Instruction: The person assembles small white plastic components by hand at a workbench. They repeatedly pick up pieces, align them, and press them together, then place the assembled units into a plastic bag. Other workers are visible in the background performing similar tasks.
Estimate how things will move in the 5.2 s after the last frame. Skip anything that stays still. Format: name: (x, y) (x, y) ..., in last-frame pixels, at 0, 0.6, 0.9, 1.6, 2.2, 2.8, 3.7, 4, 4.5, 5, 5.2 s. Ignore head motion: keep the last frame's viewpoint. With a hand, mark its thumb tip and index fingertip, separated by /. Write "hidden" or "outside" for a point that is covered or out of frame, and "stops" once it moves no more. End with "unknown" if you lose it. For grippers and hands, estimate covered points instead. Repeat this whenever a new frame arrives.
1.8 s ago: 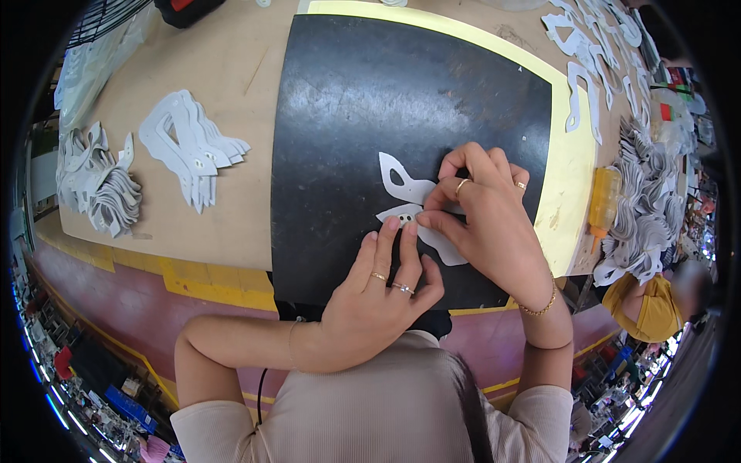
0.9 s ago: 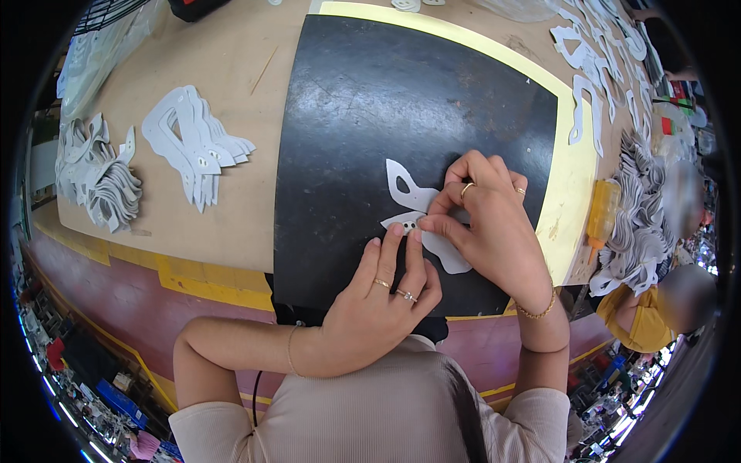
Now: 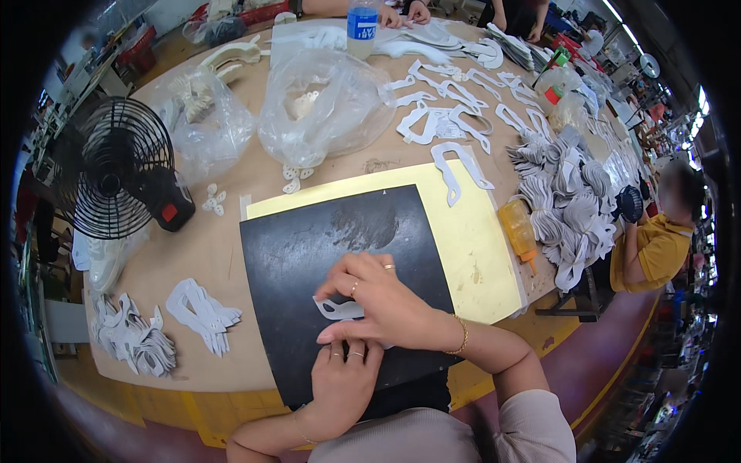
white U-shaped cutout: (431, 73) (431, 73) (431, 73) (431, 73) (431, 73) (423, 76) (488, 71) (502, 264) (469, 274) stops
white U-shaped cutout: (404, 93) (404, 93) (404, 93) (404, 93) (404, 93) (404, 93) (404, 93) (404, 93) (392, 97) (402, 76) (418, 42)
left hand: (366, 358)/(367, 341) (369, 370)/(373, 342) (372, 366)/(376, 336) (356, 346)/(355, 311) (404, 176)/(413, 164) (411, 165)/(418, 157) (369, 136)/(347, 119) (372, 140)/(360, 121) (375, 140)/(358, 120) (380, 146)/(370, 126) (383, 145)/(373, 126)
right hand: (325, 334)/(326, 301) (308, 313)/(287, 283) (306, 318)/(288, 284) (331, 292)/(317, 255) (406, 185)/(401, 175) (412, 77)/(406, 75) (500, 57)/(498, 53) (522, 226)/(511, 216) (398, 108)/(385, 101) (407, 70)/(404, 65) (429, 43)/(428, 39)

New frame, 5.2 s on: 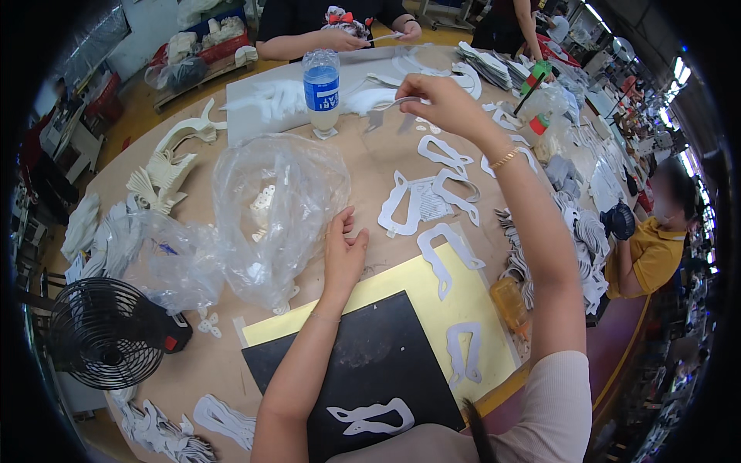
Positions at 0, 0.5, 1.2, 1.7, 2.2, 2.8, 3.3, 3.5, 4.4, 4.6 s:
white U-shaped cutout: (391, 113) (426, 363) (387, 345) stops
white U-shaped cutout: (401, 206) (397, 208) (392, 211) (401, 185) (382, 258) stops
white U-shaped cutout: (448, 252) (448, 252) (448, 252) (448, 252) (448, 252) (448, 259) (444, 237) (454, 208) (432, 273) (432, 273)
left hand: (365, 232)/(352, 209) (362, 232)/(347, 208) (361, 230)/(349, 208) (353, 224)/(338, 205) (333, 213)/(332, 204) (355, 251)/(344, 229) (355, 237)/(343, 219) stops
right hand: (404, 111)/(402, 103) (424, 346)/(415, 342) (393, 230)/(381, 228) (415, 183)/(412, 175) (387, 225)/(381, 213) (443, 250)/(441, 241) (435, 212)/(435, 212) (456, 196)/(454, 195) (432, 219)/(427, 216) (452, 173)/(442, 163)

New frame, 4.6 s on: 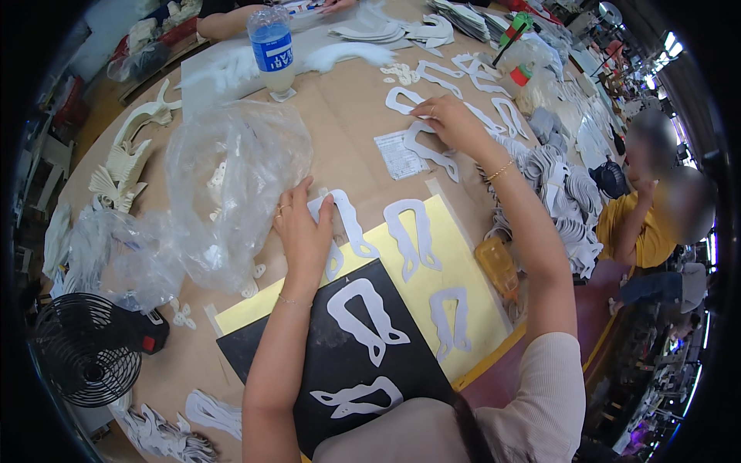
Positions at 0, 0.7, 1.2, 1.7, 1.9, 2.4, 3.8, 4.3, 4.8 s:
white U-shaped cutout: (428, 141) (459, 143) (485, 242) (459, 231) (428, 217) (412, 207) (404, 205) stops
white U-shaped cutout: (404, 101) (404, 101) (404, 101) (404, 101) (404, 101) (404, 101) (408, 106) (428, 115) (446, 98)
left hand: (327, 201)/(309, 180) (329, 199)/(321, 177) (414, 241)/(413, 225) (405, 225)/(405, 223) (389, 204)/(390, 208) (369, 187)/(361, 168) (339, 183)/(339, 167) (344, 184)/(346, 169) (346, 183)/(347, 168)
right hand: (427, 126)/(416, 116) (468, 133)/(464, 127) (446, 225)/(436, 210) (449, 217)/(438, 212) (425, 198)/(421, 199) (422, 186)/(417, 166) (403, 99)/(389, 93) (422, 96)/(419, 91) (451, 86)/(452, 80)

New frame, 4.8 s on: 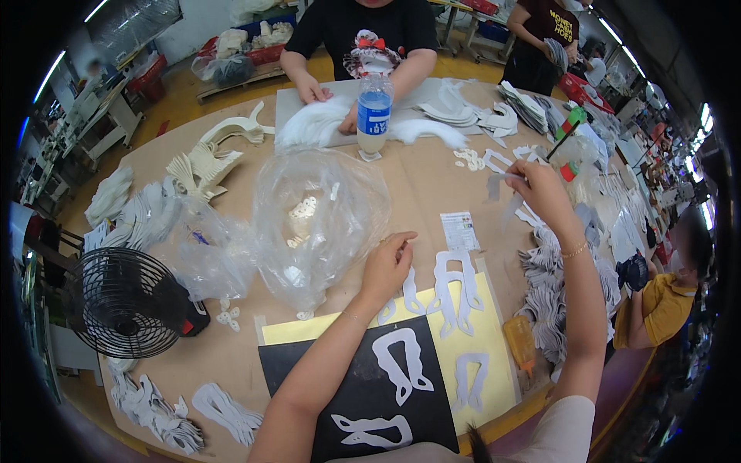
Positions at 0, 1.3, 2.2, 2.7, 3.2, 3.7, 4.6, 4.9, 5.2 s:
white U-shaped cutout: (505, 191) hidden (475, 227) stops
stack of white curved foam pieces: (315, 123) (315, 123) (315, 123) (315, 123) (313, 122) (294, 129) (295, 138) (287, 144) (283, 143)
left hand: (409, 246)/(412, 234) (411, 247)/(415, 234) (437, 264)/(440, 252) (436, 260)/(440, 255) (437, 260)/(440, 256) (438, 266)/(440, 252) (438, 262)/(440, 258) (437, 265)/(438, 261) (436, 265)/(437, 264)
right hand: (510, 181)/(511, 176) (367, 175)/(366, 166) (281, 143)/(285, 140) (288, 138)/(281, 124) (301, 139)/(296, 127) (316, 160)/(292, 156) (304, 123)/(329, 130) (293, 143)/(318, 128) (287, 143)/(311, 122)

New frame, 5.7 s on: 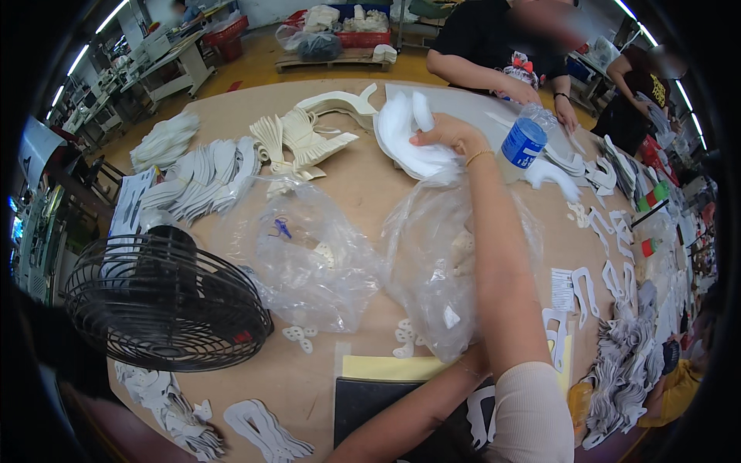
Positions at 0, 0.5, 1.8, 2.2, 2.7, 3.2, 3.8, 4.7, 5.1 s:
stack of white curved foam pieces: (411, 137) (414, 145) (422, 147) (429, 144) (424, 146) (418, 146) (424, 141) (424, 147) (424, 147)
left hand: (533, 324)/(537, 317) (536, 330)/(532, 312) (531, 319)/(531, 313) (533, 320)/(533, 314) (530, 322)/(531, 315) (533, 327)/(534, 320) (529, 328)/(531, 321) (530, 325)/(524, 311) (531, 322)/(526, 307)
right hand: (411, 147)/(408, 129) (440, 138)/(433, 128) (422, 120)/(429, 117) (428, 119)/(433, 112) (431, 120)/(435, 117) (448, 136)/(453, 130) (450, 109)/(444, 105) (446, 115)/(441, 115) (439, 131)/(429, 107)

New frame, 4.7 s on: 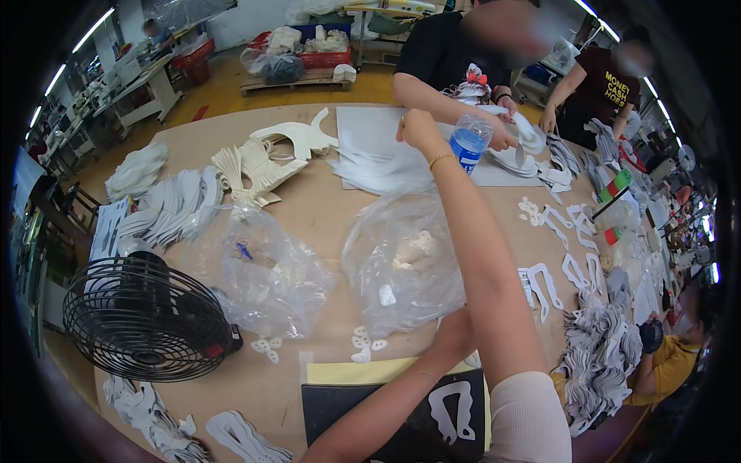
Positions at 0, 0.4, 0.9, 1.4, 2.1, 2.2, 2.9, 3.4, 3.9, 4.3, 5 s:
white U-shaped cutout: (544, 287) (544, 287) (544, 287) (544, 287) (534, 284) (530, 284) (559, 294) (530, 444) (505, 417) stops
left hand: (492, 322)/(486, 309) (493, 318)/(488, 305) (484, 314)/(481, 306) (481, 311)/(480, 304) (479, 305)/(478, 301) (478, 303)/(478, 298) (482, 290)/(483, 285) (478, 291)/(478, 286) (479, 293)/(478, 289) (480, 295)/(480, 291) (475, 298)/(475, 294)
right hand: (400, 129)/(395, 129) (393, 144)/(383, 122) (366, 177)/(355, 143) (581, 261)/(558, 251) (536, 271)/(533, 259) (532, 274)/(530, 263) (564, 285)/(565, 274) (549, 433)/(545, 428) (509, 394)/(505, 389) (511, 390)/(515, 378) (568, 259)/(565, 253)

